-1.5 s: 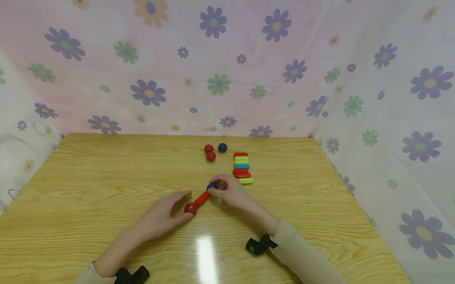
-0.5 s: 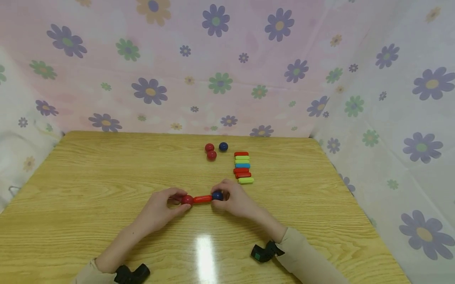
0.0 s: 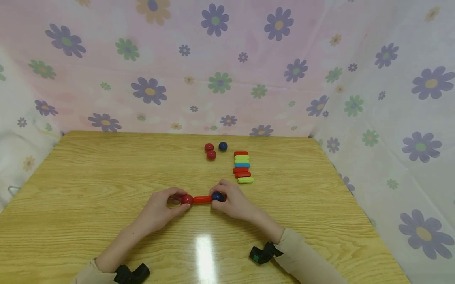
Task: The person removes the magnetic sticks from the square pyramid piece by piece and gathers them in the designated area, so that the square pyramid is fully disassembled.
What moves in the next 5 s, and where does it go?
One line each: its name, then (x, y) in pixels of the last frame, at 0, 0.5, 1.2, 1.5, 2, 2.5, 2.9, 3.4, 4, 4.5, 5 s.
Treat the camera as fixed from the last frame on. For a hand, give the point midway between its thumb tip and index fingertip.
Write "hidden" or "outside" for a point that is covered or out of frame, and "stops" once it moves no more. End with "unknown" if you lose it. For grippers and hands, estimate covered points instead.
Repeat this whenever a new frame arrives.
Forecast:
dark blue magnetic ball: (217, 197) (218, 197) (215, 168) (218, 157) stops
right hand: (215, 201) (215, 200) (215, 168) (220, 155) (224, 153) (225, 153) (228, 154) (230, 155) (218, 179) (208, 196) (205, 202)

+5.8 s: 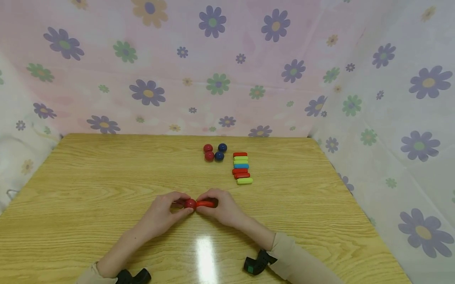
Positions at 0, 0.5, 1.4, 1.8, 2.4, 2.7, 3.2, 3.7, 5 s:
red magnetic stick: (205, 204) (206, 204) (209, 203) (227, 193) (249, 187) (252, 185) (253, 185) (250, 187) hidden
right hand: (200, 206) (199, 207) (202, 206) (220, 196) (244, 188) (251, 185) (254, 186) (252, 188) unknown

